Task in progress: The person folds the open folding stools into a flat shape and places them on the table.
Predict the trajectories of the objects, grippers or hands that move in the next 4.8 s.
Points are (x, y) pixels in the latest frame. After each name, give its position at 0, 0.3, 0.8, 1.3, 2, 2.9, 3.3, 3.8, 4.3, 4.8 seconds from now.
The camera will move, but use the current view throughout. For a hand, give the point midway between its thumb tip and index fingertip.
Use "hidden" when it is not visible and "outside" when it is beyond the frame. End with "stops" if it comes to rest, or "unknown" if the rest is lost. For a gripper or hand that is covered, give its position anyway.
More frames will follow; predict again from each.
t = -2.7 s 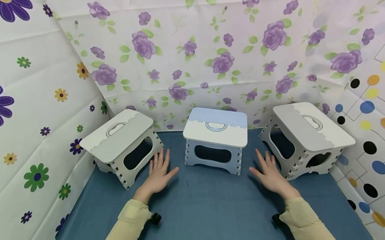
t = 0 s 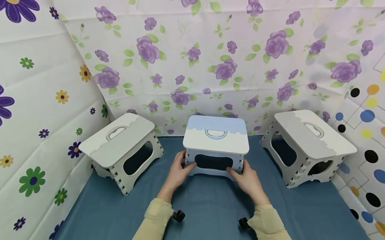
left hand: (190, 155) (191, 157) (192, 160) (191, 160) (191, 159) (192, 165) (192, 165) (193, 166) stops

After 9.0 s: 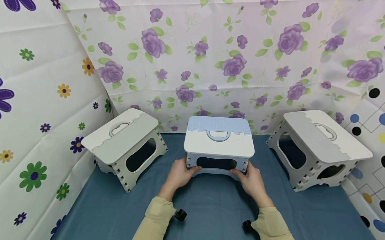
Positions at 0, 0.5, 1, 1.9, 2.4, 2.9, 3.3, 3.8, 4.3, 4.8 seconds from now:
blue and white folding stool: (218, 145) (218, 145) (218, 145) (218, 145) (218, 145) (216, 152) stops
left hand: (195, 164) (195, 164) (195, 165) (195, 165) (195, 165) (194, 160) (193, 160) (191, 163) (188, 161) (186, 158)

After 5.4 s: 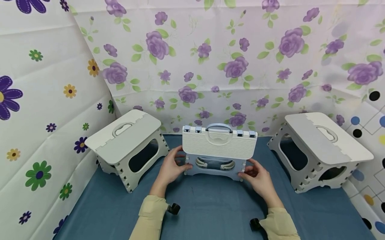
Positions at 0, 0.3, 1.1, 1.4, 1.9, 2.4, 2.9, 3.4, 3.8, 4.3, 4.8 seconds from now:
blue and white folding stool: (218, 150) (218, 151) (218, 151) (218, 152) (219, 151) (218, 149) (218, 148) (215, 149) (214, 151) (212, 156) (212, 160)
left hand: (187, 155) (191, 158) (192, 161) (192, 162) (192, 162) (192, 161) (192, 159) (191, 160) (191, 160) (189, 162) (189, 164)

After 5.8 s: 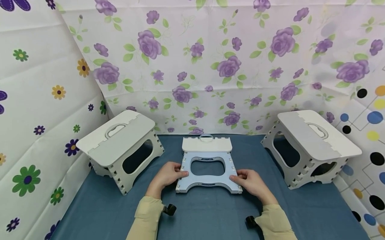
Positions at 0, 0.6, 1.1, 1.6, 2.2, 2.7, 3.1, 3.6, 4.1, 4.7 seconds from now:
left hand: (183, 167) (185, 166) (184, 165) (183, 163) (181, 159) (180, 156) stops
right hand: (229, 173) (230, 172) (230, 174) (229, 173) (231, 170) (245, 156) (311, 157) (342, 175) (316, 163) (298, 163)

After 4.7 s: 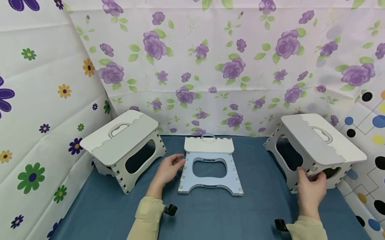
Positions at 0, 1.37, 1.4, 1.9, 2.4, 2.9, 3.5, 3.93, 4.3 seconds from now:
grey and white folding stool: (313, 151) (307, 154) (306, 154) (290, 151) (289, 152) (290, 153) (289, 156) stops
left hand: (183, 156) (183, 157) (183, 157) (186, 156) (198, 157) (221, 157) (247, 165) (253, 170) (255, 171)
right hand: (302, 166) (294, 172) (294, 172) (292, 167) (301, 168) stops

